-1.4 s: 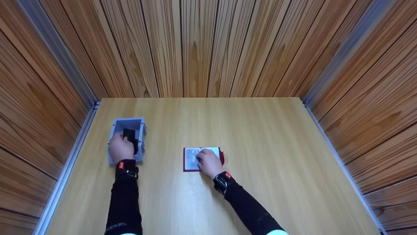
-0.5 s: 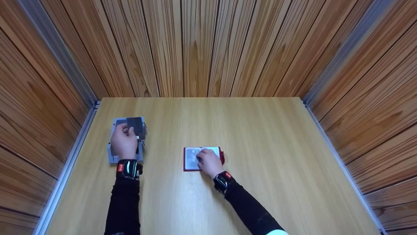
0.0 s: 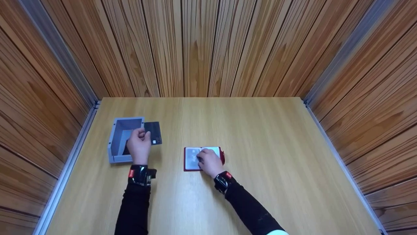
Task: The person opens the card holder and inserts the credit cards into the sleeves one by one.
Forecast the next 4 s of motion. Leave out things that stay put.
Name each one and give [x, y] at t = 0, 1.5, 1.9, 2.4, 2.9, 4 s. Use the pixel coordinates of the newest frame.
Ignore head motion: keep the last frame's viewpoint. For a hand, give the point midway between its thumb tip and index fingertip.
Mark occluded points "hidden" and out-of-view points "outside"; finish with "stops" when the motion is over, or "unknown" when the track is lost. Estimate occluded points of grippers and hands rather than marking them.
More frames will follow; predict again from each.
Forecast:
black credit card: [152, 133] [187, 146] [192, 147] [194, 148] [198, 147] [207, 155]
left hand: [150, 132] [185, 144] [189, 145] [192, 147] [190, 146] [188, 160]
right hand: [202, 160] [204, 144] [201, 146] [202, 147] [207, 145] [216, 151]

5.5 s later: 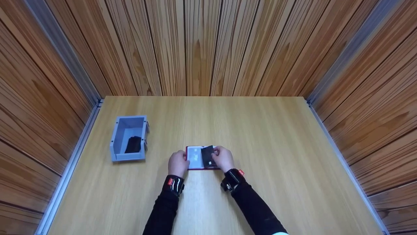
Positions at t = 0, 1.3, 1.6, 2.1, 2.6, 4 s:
black credit card: [208, 157] [203, 156] [201, 156] [198, 157] stops
right hand: [216, 153] [211, 154] [209, 154] [207, 155] [206, 156] [216, 150]

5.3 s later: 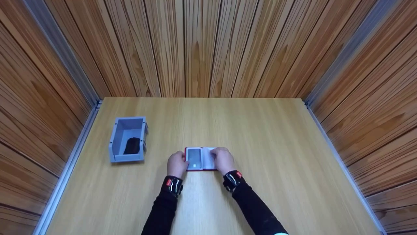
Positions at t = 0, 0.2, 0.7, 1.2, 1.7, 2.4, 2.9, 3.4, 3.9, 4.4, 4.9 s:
left hand: [189, 160] [189, 160] [189, 160] [190, 160] [189, 160] [188, 159] [189, 160] [190, 160] [184, 154] [153, 139] [136, 138]
right hand: [217, 154] [216, 154] [217, 150] [212, 151] [205, 155] [203, 159] stops

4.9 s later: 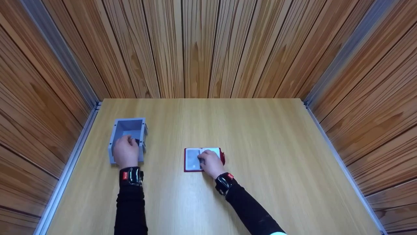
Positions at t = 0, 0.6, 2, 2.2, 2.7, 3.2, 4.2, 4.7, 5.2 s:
black credit card: hidden hidden hidden hidden [133, 145] [133, 143] [129, 133] [135, 125] [148, 130]
left hand: [135, 139] [136, 141] [137, 150] [136, 150] [134, 148] [134, 146] [128, 132] [135, 124] [146, 130]

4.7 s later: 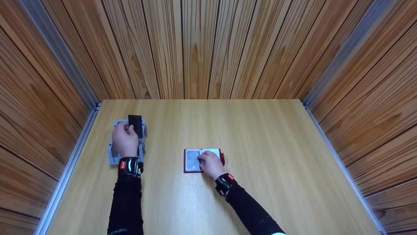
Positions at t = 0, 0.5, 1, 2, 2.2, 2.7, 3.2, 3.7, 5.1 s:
black credit card: [135, 126] [148, 131] [160, 136] [177, 141] [183, 144] [193, 148] [195, 149] [200, 150] [207, 158]
left hand: [134, 125] [146, 131] [158, 135] [176, 140] [181, 142] [191, 147] [193, 148] [192, 148] [188, 161]
right hand: [202, 162] [202, 162] [202, 162] [207, 148] [205, 146] [203, 145] [204, 146] [209, 146] [215, 152]

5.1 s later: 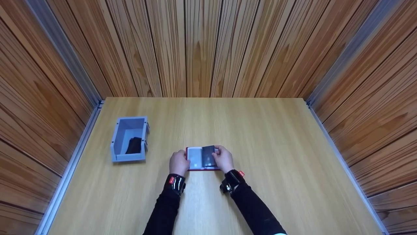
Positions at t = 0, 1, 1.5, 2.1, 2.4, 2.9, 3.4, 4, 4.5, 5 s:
black credit card: [208, 156] [208, 158] [207, 157] [207, 157] [207, 157] [207, 158] [205, 157] [203, 158] [199, 158] [197, 158]
right hand: [217, 151] [216, 152] [215, 152] [214, 151] [215, 152] [214, 152] [212, 151] [211, 152] [208, 153] [206, 153]

